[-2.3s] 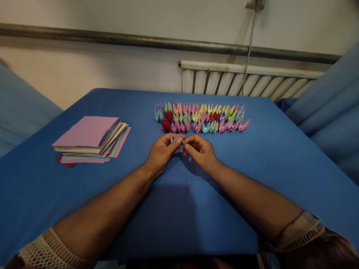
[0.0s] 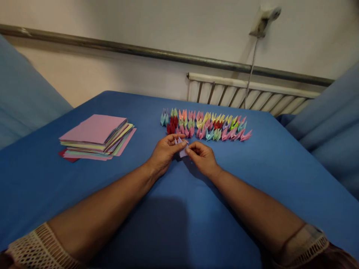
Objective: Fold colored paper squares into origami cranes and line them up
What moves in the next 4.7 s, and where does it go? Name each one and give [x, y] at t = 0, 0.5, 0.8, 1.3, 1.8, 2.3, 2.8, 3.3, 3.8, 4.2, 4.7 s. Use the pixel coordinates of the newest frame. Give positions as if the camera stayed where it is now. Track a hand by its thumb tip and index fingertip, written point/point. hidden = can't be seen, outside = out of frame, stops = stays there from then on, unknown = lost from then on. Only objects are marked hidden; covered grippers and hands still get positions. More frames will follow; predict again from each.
purple origami crane: [183, 149] [183, 149] [183, 149] [183, 150] [188, 140] [188, 141] [189, 146] [188, 150] stops
left hand: [188, 143]/[185, 137] [188, 142]/[184, 136] [187, 143]/[184, 136] [187, 140]/[185, 136] [190, 146]/[186, 143] [189, 147]/[185, 145] [190, 151]/[187, 150] [189, 153]/[189, 146] [188, 152]/[188, 150] [184, 153]/[184, 153] [182, 153]/[182, 154]
right hand: [186, 150]/[187, 153] [186, 150]/[187, 153] [185, 150]/[187, 153] [186, 150]/[187, 152] [190, 144]/[193, 144] [189, 145]/[193, 141] [189, 148]/[191, 144] [188, 150]/[189, 148] stops

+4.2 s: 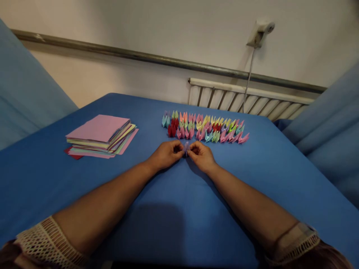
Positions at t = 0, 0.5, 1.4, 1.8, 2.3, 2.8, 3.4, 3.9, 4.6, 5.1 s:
purple origami crane: [186, 150] [186, 152] [186, 154] [184, 154] [184, 153] [184, 151] [185, 154] [183, 155] stops
left hand: [184, 153]/[184, 153] [182, 153]/[181, 154] [183, 153]/[183, 155] [177, 156]/[177, 158] [174, 154]/[175, 156] [180, 150]/[178, 152] [186, 149]/[188, 144] [185, 147]/[183, 149] [183, 146]/[183, 149] [182, 143]/[185, 145]
right hand: [187, 151]/[189, 151] [188, 153]/[189, 151] [190, 154]/[191, 155] [192, 154]/[191, 153] [194, 155]/[193, 155] [189, 149]/[190, 149] [186, 154]/[188, 152] [183, 157]/[184, 154] [186, 154]/[184, 154] [188, 154]/[185, 154]

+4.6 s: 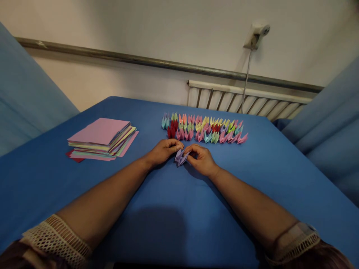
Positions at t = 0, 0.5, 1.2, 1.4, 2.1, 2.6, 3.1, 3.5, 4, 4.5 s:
purple origami crane: [181, 157] [181, 155] [183, 153] [184, 153] [182, 153] [155, 131] [161, 132] stops
left hand: [182, 148]/[183, 150] [182, 144]/[184, 146] [179, 154]/[179, 152] [181, 156]/[181, 152] [181, 156]/[181, 155] [153, 132]/[155, 131] [159, 133]/[160, 134] [158, 133]/[160, 134] [158, 134]/[161, 133] [157, 134]/[157, 129]

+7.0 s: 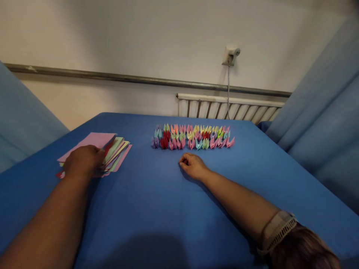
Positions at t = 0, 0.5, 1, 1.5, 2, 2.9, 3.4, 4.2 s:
pink paper square: hidden hidden hidden [164, 144] [187, 174] [184, 167] [177, 169] [184, 177]
right hand: [182, 164]/[180, 165] [181, 164]/[180, 165] [182, 165]/[180, 166] [188, 148]/[186, 155] [193, 167]/[193, 160] [200, 157]/[200, 148] [189, 169]/[189, 167] [195, 165]/[195, 158]

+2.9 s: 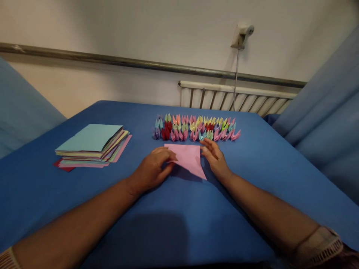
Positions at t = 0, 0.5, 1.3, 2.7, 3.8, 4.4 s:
pink paper square: [186, 159] [179, 161] [186, 170] [185, 156] [172, 159] [173, 162]
left hand: [172, 165]/[175, 163] [173, 154]/[169, 150] [172, 179]/[181, 156] [175, 166]/[183, 161] [171, 162]/[169, 148] [170, 169]/[170, 153]
right hand: [203, 149]/[203, 140] [191, 162]/[191, 159] [197, 158]/[198, 150] [198, 161]/[198, 156] [178, 160]/[176, 153] [177, 167]/[179, 153]

